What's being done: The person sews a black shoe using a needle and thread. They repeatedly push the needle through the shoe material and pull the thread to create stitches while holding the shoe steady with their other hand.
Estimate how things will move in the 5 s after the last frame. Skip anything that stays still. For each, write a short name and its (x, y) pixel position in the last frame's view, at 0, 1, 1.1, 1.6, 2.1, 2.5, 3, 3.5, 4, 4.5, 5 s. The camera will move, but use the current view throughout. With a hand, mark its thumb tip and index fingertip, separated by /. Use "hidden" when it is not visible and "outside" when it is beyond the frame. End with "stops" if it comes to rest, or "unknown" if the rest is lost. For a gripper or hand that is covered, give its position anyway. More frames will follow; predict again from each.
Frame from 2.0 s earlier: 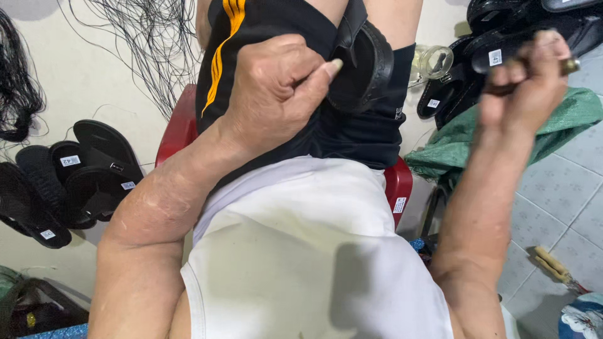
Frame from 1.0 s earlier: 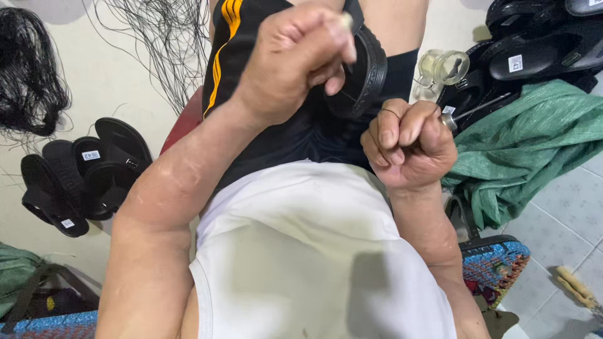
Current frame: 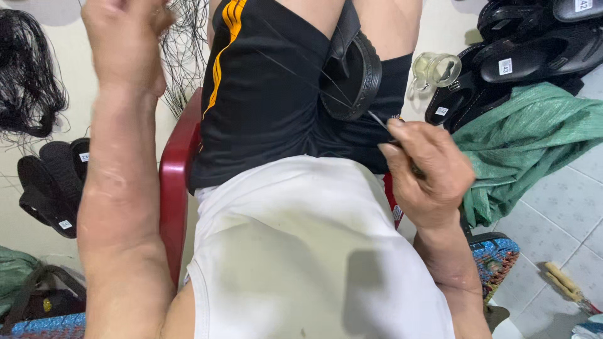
black sandal: (352, 66) (364, 56) (366, 56) (350, 58) (355, 49) stops
stitching awl: (396, 137) (390, 110) (391, 105) (390, 118) (388, 117) (391, 146) (395, 157) (442, 146) (416, 125) (574, 87) (470, 124)
black sewing thread: (306, 77) (275, 37) (284, 44) (322, 75) (356, 102) (359, 105) (331, 88) (376, 113) (347, 115) (334, 85) (327, 83)
left hand: outside/(158, 8) (367, 109)/(363, 72) (367, 107)/(362, 70) (344, 118)/(339, 121) (356, 107)/(353, 103) (359, 105)/(359, 93) (313, 73)/(318, 62) (353, 76)/(346, 84) (350, 118)/(346, 130) (321, 61)/(296, 93) (311, 78)/(283, 13)
right hand: (390, 140)/(396, 127) (389, 98)/(383, 108) (381, 92)/(377, 103) (385, 112)/(387, 110) (381, 114)/(386, 111) (386, 151)/(386, 149) (364, 138)/(389, 122) (404, 152)/(400, 157) (365, 131)/(362, 108) (551, 64)/(557, 69) (439, 112)/(433, 111)

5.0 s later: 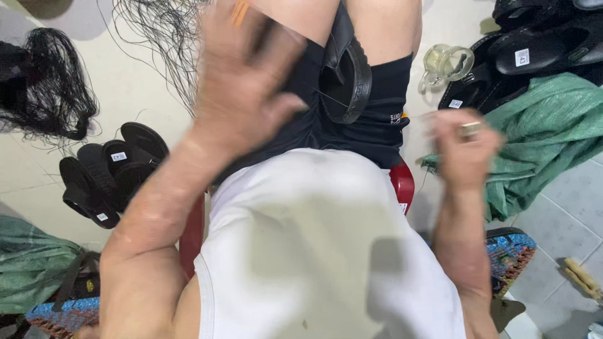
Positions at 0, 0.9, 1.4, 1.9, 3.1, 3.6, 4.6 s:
stitching awl: (469, 130) (434, 134) (383, 127) (385, 120) (372, 112) (377, 119) (401, 155)
black sewing thread: (325, 94) (379, 123) (301, 86) (258, 73) hidden (337, 78) (333, 103)
left hand: (305, 95)/(278, 37) (364, 110)/(367, 99) (173, 42)/(161, 33) (356, 117)/(348, 85) (352, 116)/(342, 91) (326, 89)/(340, 81) (319, 98)/(321, 90)
right hand: (439, 118)/(433, 116) (389, 130)/(398, 152) (378, 133)/(383, 123) (391, 120)/(382, 116) (367, 112)/(369, 110) (375, 118)/(374, 114) (367, 140)/(391, 122)

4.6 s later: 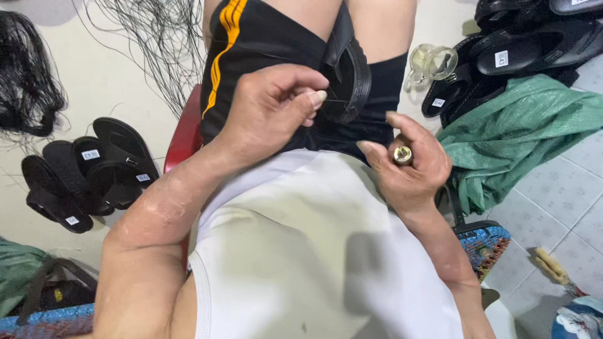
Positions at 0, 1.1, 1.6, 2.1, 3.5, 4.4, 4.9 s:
black sandal: (346, 68) (346, 68) (346, 68) (346, 68) (344, 108) (330, 125) (335, 128)
stitching awl: (402, 153) (474, 87) (588, 90) (418, 121) (389, 167) (364, 182) (359, 180)
black sewing thread: (335, 100) (355, 104) (302, 70) (381, 104) (369, 133) (281, 116) (253, 124)
left hand: (324, 94)/(326, 86) (340, 106)/(340, 113) (217, 24)/(206, 67) (332, 121)/(332, 126) (351, 137)/(345, 152) (202, 99)/(182, 88) (338, 171)/(333, 151)
right hand: (368, 138)/(393, 120) (419, 79)/(422, 84) (595, 75)/(589, 84) (399, 116)/(379, 98) (358, 147)/(359, 162) (362, 186)/(365, 180) (358, 180)/(355, 180)

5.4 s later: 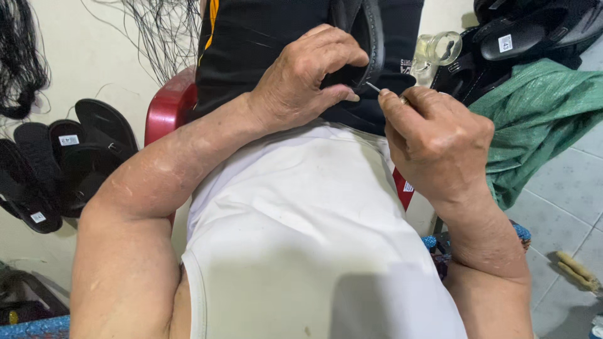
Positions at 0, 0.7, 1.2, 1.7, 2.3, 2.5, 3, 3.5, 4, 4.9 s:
stitching awl: (396, 100) (388, 94) (390, 98) (402, 151) (420, 156) (454, 130) (412, 101) (381, 119) (437, 122) (521, 69)
black sewing thread: (264, 45) (264, 45) (360, 88) (370, 102) (377, 107) (380, 100) (354, 86) (345, 84) (371, 100) (365, 70)
left hand: (363, 97)/(363, 63) (355, 97)/(347, 99) (362, 89)/(356, 89) (351, 62)/(351, 51) (360, 66)/(346, 79) (352, 86)/(337, 87) (355, 99)/(342, 112) (351, 97)/(341, 109) (349, 105)/(337, 76) (339, 59)/(314, 82)
right hand: (393, 92)/(384, 98) (389, 96)/(389, 89) (388, 101)/(390, 92) (375, 142)/(394, 127) (381, 140)/(382, 140) (414, 128)/(400, 113) (369, 87)/(367, 95) (358, 94)/(353, 90) (397, 93)/(397, 96) (492, 57)/(498, 56)

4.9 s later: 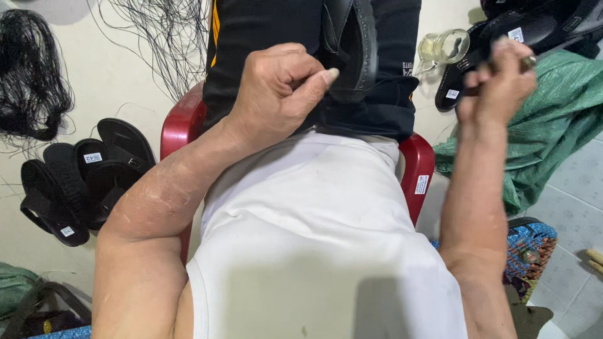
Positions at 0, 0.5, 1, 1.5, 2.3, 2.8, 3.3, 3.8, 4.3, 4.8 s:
stitching awl: (526, 63) (539, 112) (429, 101) (428, 106) (379, 106) (384, 101) (392, 98) (369, 92) (384, 100) (391, 115)
black sewing thread: (363, 75) (291, 53) (398, 106) (390, 102) (257, 39) (257, 39) (257, 39) (257, 39) (345, 69) (365, 92)
left hand: (333, 68)/(311, 92) outside (332, 57)/(331, 76) (377, 29)/(348, 51) (338, 100)/(331, 56) (355, 106)/(352, 68) (360, 106)/(356, 69) (355, 103)/(348, 71) (337, 63)/(349, 60) (357, 95)/(352, 97)
right hand: (495, 52)/(500, 51) (520, 95)/(523, 92) (409, 95)/(388, 95) (390, 107)/(392, 127) (380, 114)/(378, 103) (386, 106)/(383, 98) (392, 91)/(378, 95) (367, 88)/(365, 92) (377, 96)/(381, 94) (387, 122)/(390, 114)

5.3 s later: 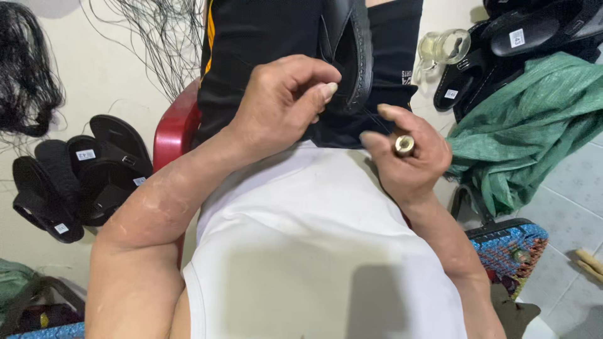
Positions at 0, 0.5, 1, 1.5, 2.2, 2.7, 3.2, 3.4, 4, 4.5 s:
black sandal: (346, 55) (346, 55) (346, 55) (346, 55) (346, 55) (346, 55) (346, 55) (346, 55) (356, 43) (352, 45)
stitching awl: (404, 145) (459, 139) (415, 117) (598, 114) (434, 106) (432, 116) (389, 112) (381, 107) (394, 101) (373, 91)
black sewing thread: (366, 113) (384, 109) (346, 101) (301, 57) (378, 103) (373, 109) (290, 74) (256, 50) stops
left hand: (336, 85)/(340, 80) (349, 93)/(340, 92) (355, 114)/(333, 127) (243, 12)/(221, 55) (336, 40)/(341, 62) (375, 70)/(365, 80) outside (307, 83)/(297, 45) (362, 109)/(357, 75) (358, 109)/(353, 71)
right hand: (373, 127)/(386, 113) (410, 144)/(399, 130) (371, 97)/(368, 102) (574, 97)/(578, 102) (414, 104)/(394, 113) (390, 117)/(399, 138) (393, 123)/(397, 108) (383, 118)/(384, 107) (400, 97)/(389, 102) (372, 94)/(371, 91)

